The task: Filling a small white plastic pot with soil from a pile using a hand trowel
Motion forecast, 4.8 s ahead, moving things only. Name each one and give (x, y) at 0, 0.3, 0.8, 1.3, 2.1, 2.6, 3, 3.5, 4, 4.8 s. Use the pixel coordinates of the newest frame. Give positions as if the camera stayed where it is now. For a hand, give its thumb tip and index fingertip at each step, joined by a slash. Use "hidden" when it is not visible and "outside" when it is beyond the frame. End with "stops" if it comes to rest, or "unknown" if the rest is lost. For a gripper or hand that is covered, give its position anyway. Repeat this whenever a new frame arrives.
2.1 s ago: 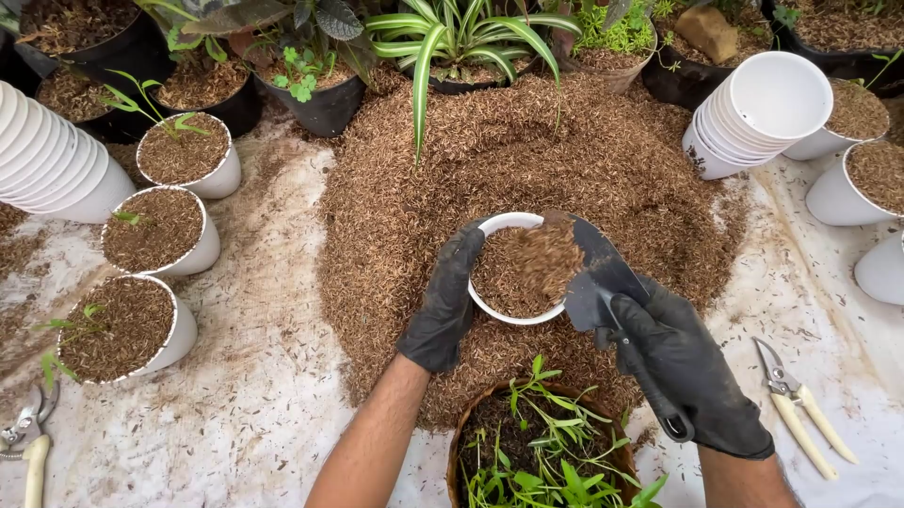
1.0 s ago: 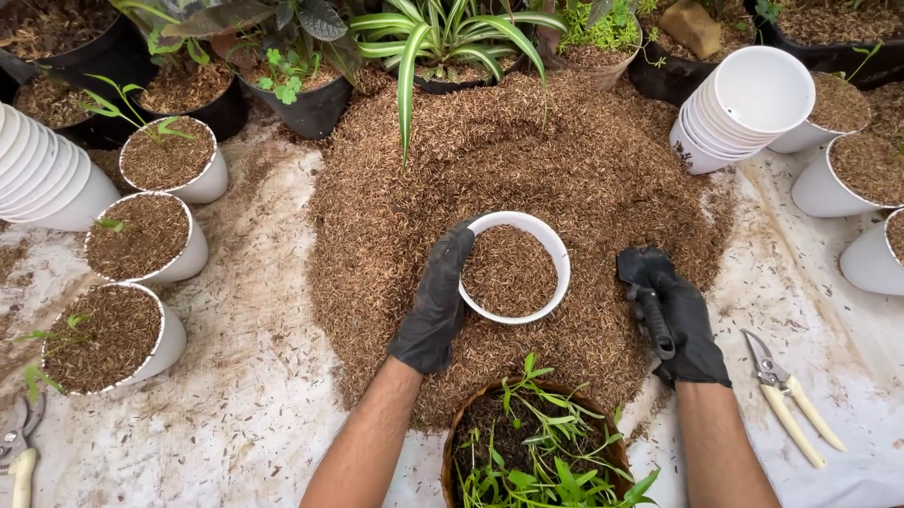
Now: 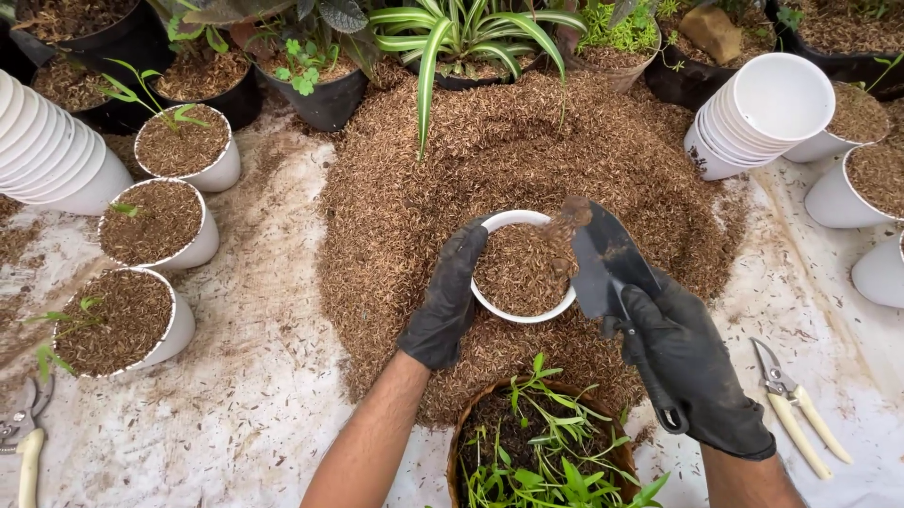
black hand trowel: (621, 294) (682, 317) (659, 308) (672, 294) (607, 294) (680, 355) (659, 289) (688, 298) (614, 297) (591, 310)
right hand: (629, 294)/(609, 266) (692, 315)/(683, 312) (671, 302)/(661, 290) (683, 282)/(672, 271) (626, 295)/(600, 275) (689, 354)/(675, 347) (664, 266)/(652, 274) (695, 286)/(684, 269) (625, 294)/(598, 289) (611, 299)/(575, 277)

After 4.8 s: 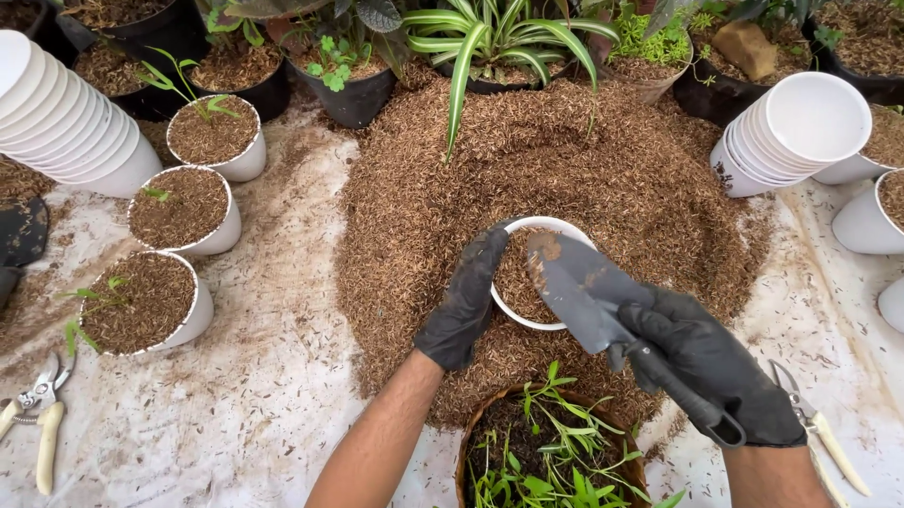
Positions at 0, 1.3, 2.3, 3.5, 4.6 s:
black hand trowel: (610, 322) (637, 362) (607, 316) (621, 196) (656, 225)
left hand: (500, 230)/(522, 222) (509, 233)/(525, 222) (507, 234)/(527, 230) (542, 236)/(527, 220) (532, 238)/(534, 220)
right hand: (632, 312)/(596, 288) (646, 349)/(613, 338) (607, 323)/(589, 327) (598, 185)/(609, 174) (609, 208)/(612, 198)

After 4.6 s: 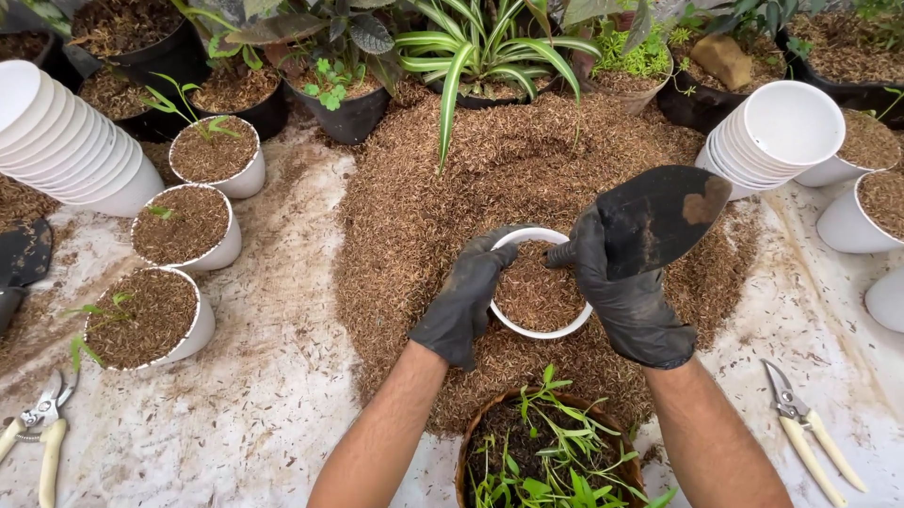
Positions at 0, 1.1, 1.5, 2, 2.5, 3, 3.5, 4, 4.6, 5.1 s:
black hand trowel: (640, 229) (626, 238) (623, 233) (652, 239) (637, 221) (659, 245) (632, 238) (660, 241) (635, 243) (660, 245)
left hand: (523, 245)/(524, 227) (512, 256)/(520, 235) (531, 250)/(534, 228) (513, 256)/(520, 232) (538, 247)/(543, 225) (513, 256)/(524, 234) (537, 262)/(542, 235) (528, 257)/(521, 238) (541, 265)/(551, 239) (529, 254)/(527, 236)
right hand: (594, 214)/(597, 204) (570, 214)/(568, 205) (574, 213)/(571, 206) (585, 216)/(575, 226) (602, 206)/(579, 231) (595, 231)/(592, 234) (560, 215)/(566, 216) (595, 211)/(591, 222) (558, 230)/(572, 219) (582, 237)/(591, 231)

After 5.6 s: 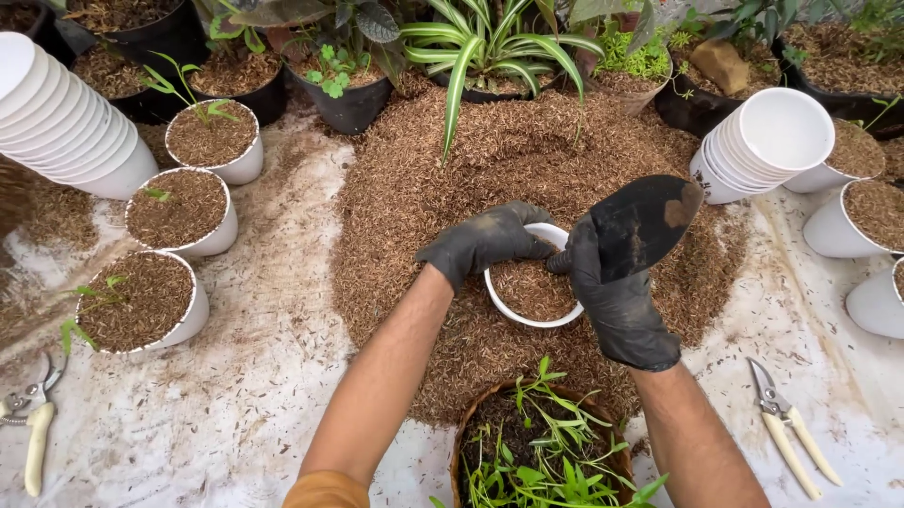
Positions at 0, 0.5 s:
black hand trowel: (630, 231) (663, 246)
left hand: (548, 250)/(557, 234) (529, 250)/(527, 229)
right hand: (578, 212)/(585, 214) (597, 206)/(597, 204)

